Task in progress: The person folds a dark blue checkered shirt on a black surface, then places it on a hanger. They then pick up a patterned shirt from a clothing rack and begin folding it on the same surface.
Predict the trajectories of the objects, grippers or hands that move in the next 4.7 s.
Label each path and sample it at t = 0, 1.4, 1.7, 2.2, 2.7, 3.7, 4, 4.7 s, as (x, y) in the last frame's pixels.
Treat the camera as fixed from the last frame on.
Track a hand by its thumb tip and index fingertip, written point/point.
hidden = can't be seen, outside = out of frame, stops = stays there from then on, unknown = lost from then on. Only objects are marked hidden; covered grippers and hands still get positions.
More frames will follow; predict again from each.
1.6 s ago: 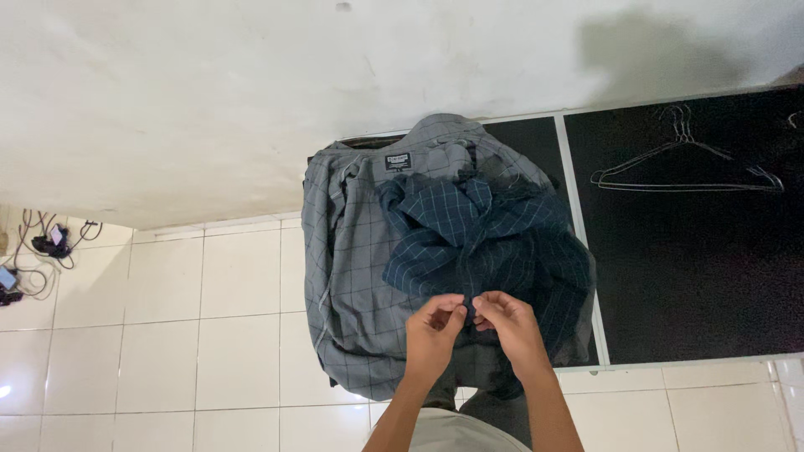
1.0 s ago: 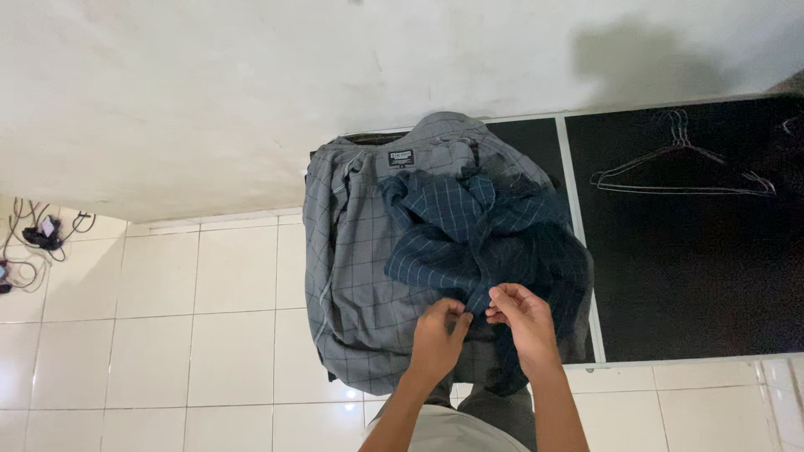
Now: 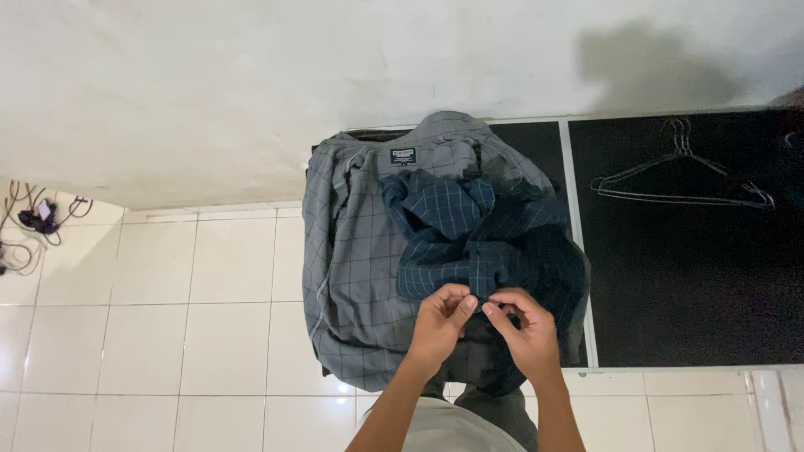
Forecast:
left hand: (475, 298)/(475, 297) (472, 297)/(468, 295) (477, 298)/(472, 296) (473, 304)/(467, 299) (475, 313)/(471, 306) (474, 295)/(472, 283) (474, 292)/(470, 287) (465, 289)/(464, 277)
right hand: (487, 310)/(489, 300) (483, 292)/(481, 294) (483, 292)/(480, 293) (481, 294)/(478, 296) (493, 283)/(488, 290) (484, 284)/(484, 286) (483, 283)/(490, 285) (488, 288)/(487, 283)

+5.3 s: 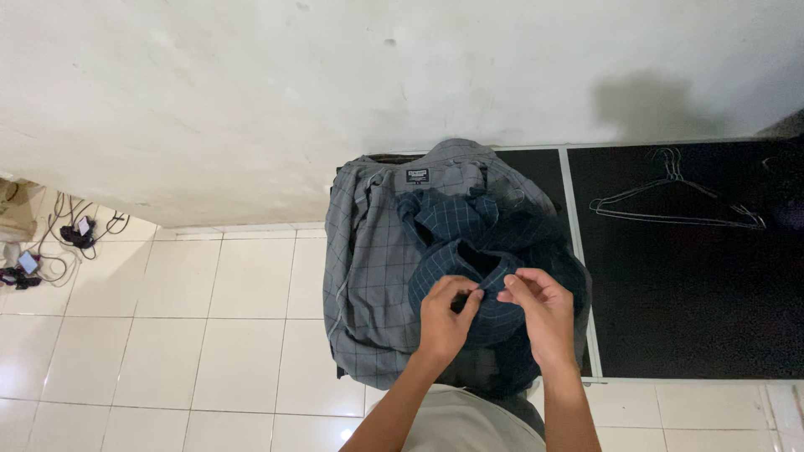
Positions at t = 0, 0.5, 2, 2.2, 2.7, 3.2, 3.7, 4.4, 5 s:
left hand: (480, 293)/(475, 288) (467, 279)/(463, 279) (471, 276)/(470, 277) (467, 279)/(468, 282) (469, 290)/(471, 289) (474, 296)/(472, 294) (472, 296)/(469, 293) (466, 285)/(465, 282) (467, 284)/(468, 283)
right hand: (510, 280)/(509, 272) (474, 293)/(482, 288) (480, 285)/(482, 287) (490, 282)/(493, 280) (482, 297)/(482, 289) (485, 297)/(486, 292) (486, 291)/(488, 286) (500, 286)/(508, 284) (495, 299)/(501, 285)

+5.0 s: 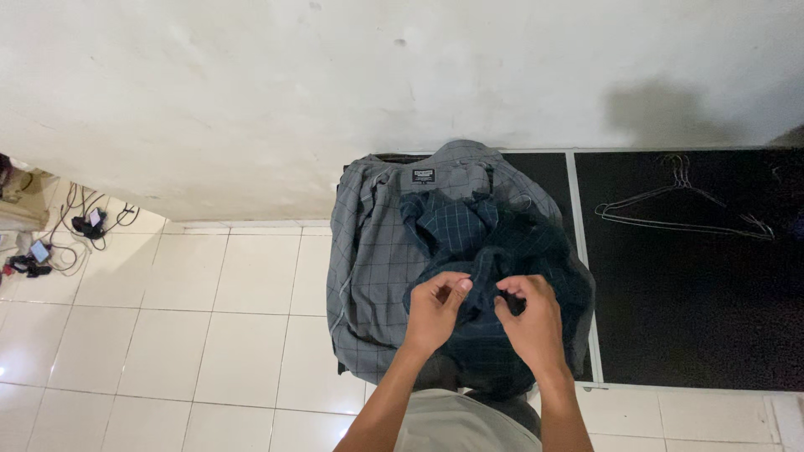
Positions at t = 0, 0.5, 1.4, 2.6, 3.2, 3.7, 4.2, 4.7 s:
left hand: (468, 283)/(469, 283) (468, 290)/(477, 284) (458, 297)/(459, 292) (438, 276)/(426, 251) (473, 290)/(459, 260) (480, 309)/(477, 287) (517, 336)/(514, 312) (527, 376)/(515, 348)
right hand: (496, 299)/(502, 285) (487, 300)/(488, 294) (519, 284)/(518, 278) (508, 280)/(503, 270) (488, 303)/(480, 273) (511, 319)/(516, 297) (533, 369)/(502, 347) (547, 335)/(542, 329)

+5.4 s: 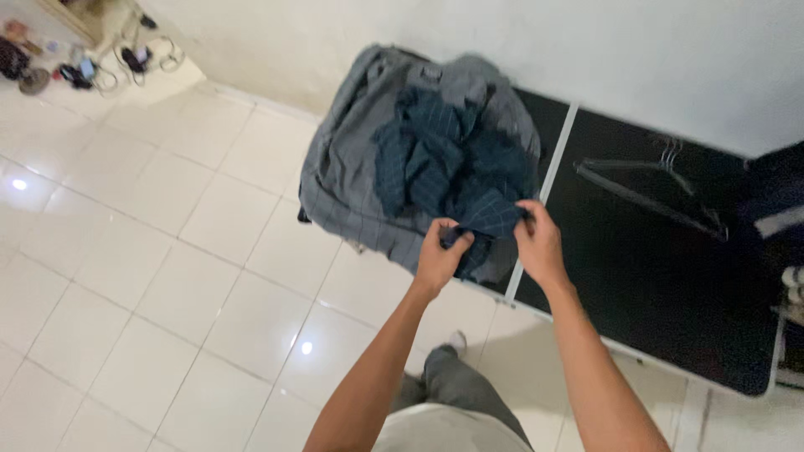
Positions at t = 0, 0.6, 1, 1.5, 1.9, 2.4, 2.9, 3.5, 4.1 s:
dark blue checkered shirt: (457, 169) (452, 160) (436, 150) (415, 130) (423, 127) (431, 140) (431, 144) (429, 142) (424, 148)
left hand: (469, 236)/(457, 228) (486, 206)/(472, 184) (466, 165)/(450, 143) (443, 139)/(443, 136) (435, 142)/(438, 135) (439, 155)/(440, 153) (438, 164)/(432, 164) (437, 155)/(439, 156) (435, 180)/(437, 169)
right hand: (518, 221)/(517, 204) (496, 232)/(498, 215) (500, 185)/(499, 173) (461, 131)/(470, 117) (447, 152)/(453, 146) (453, 170)/(450, 169) (446, 166)/(453, 164) (442, 162)/(453, 153) (466, 171)/(468, 160)

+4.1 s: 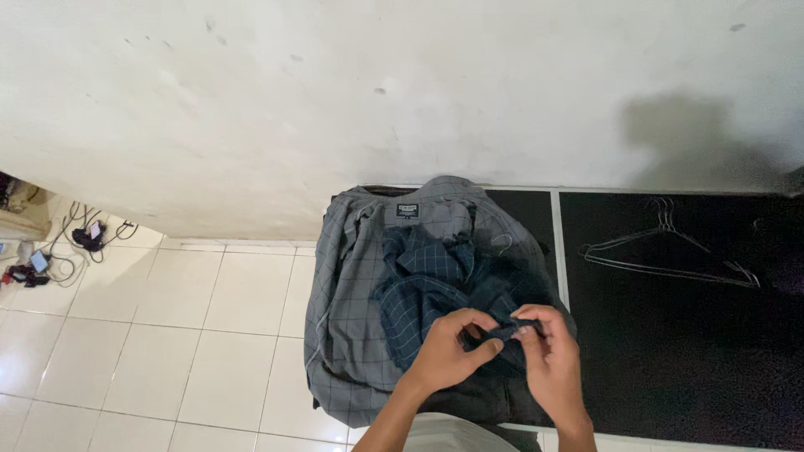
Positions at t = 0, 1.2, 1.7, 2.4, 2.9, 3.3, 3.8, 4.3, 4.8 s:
dark blue checkered shirt: (460, 299) (466, 291) (468, 300) (479, 331) (477, 344) (500, 349) (482, 356) (478, 369) (491, 354)
left hand: (495, 347)/(491, 331) (440, 335)/(439, 312) (482, 409)/(484, 390) (408, 295)/(401, 307) (446, 339)/(432, 308) (475, 390)/(478, 380) (436, 333)/(445, 338) (461, 336)/(461, 326) (467, 343)/(460, 307)
right hand: (521, 328)/(520, 316) (465, 331)/(464, 304) (442, 340)/(438, 312) (480, 386)/(483, 370) (454, 306)/(463, 294) (471, 339)/(473, 318) (501, 330)/(484, 312) (471, 331)/(476, 301) (502, 319)/(487, 311)

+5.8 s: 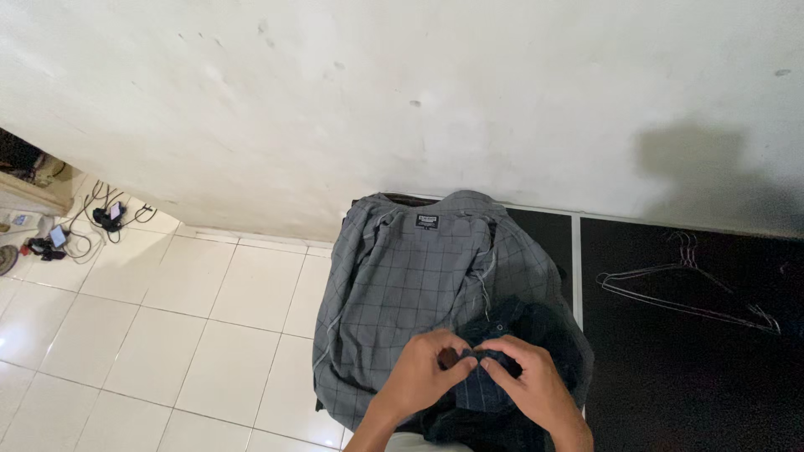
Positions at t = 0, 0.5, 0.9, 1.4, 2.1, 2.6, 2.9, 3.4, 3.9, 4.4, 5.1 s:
dark blue checkered shirt: (500, 374) (496, 376) (491, 380) (492, 388) (489, 388) (488, 381) (492, 388) (502, 386) (521, 369) (521, 369) (502, 352)
left hand: (472, 364)/(464, 362) (470, 356)/(473, 365) (472, 351)/(467, 351) (469, 349)/(466, 344) (463, 340)/(464, 333) (426, 327)/(427, 316) (448, 350)/(451, 328) (436, 340)/(422, 322) (461, 340)/(453, 309) (499, 361)/(497, 328) (488, 355)/(466, 346)
right hand: (484, 363)/(480, 345) (484, 358)/(481, 355) (479, 358)/(483, 350) (477, 355)/(484, 349) (487, 352)/(490, 337) (551, 336)/(553, 329) (517, 344)/(521, 335) (524, 360)/(522, 347) (558, 363)/(555, 351) (546, 357)/(543, 345) (493, 362)/(483, 352)

